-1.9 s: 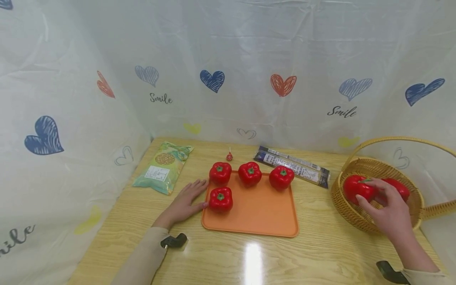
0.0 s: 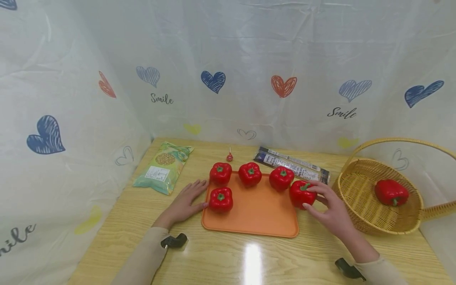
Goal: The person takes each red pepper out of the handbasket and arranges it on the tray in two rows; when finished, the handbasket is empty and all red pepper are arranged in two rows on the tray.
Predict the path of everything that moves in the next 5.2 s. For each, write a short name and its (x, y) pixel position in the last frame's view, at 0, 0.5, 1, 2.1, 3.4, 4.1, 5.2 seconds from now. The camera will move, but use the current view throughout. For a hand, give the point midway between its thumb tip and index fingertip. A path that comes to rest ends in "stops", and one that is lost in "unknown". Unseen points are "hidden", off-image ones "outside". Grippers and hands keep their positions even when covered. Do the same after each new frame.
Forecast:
red bell pepper: (303, 194) (288, 197) (270, 197) (250, 198) stops
right hand: (306, 201) (290, 203) (271, 204) (250, 206) (257, 205) (272, 201) (310, 195)

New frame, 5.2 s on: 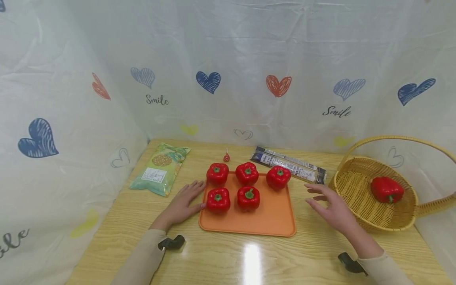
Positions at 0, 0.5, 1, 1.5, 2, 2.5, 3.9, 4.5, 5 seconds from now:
red bell pepper: (387, 189) (387, 189) (387, 189) (387, 189) (387, 189) (384, 188) (381, 188) (379, 188) (377, 188)
right hand: (306, 194) (325, 192) (345, 187) (360, 183) (370, 180) (379, 179) (381, 189) (379, 189) (375, 187)

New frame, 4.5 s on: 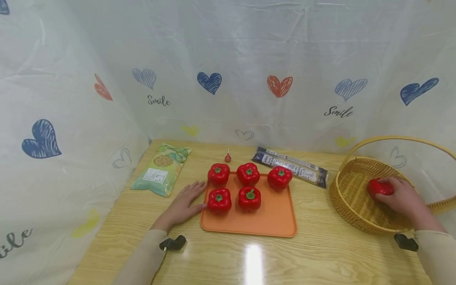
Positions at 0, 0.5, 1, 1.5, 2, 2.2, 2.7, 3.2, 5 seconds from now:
red bell pepper: (381, 189) (379, 189) (376, 189) (375, 188) (374, 189) (374, 188) (373, 188) (371, 188) (340, 189)
right hand: (381, 190) (378, 188) (374, 187) (375, 186) (373, 185) (373, 186) (372, 187) (369, 187) (335, 193)

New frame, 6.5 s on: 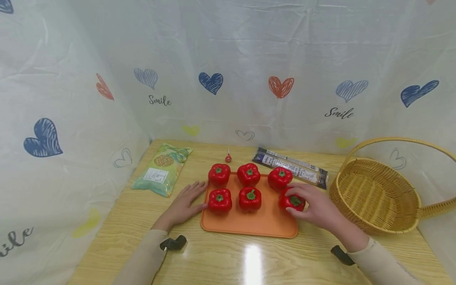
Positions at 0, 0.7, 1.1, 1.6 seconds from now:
red bell pepper: (292, 200) (283, 203) stops
right hand: (286, 206) (275, 209) stops

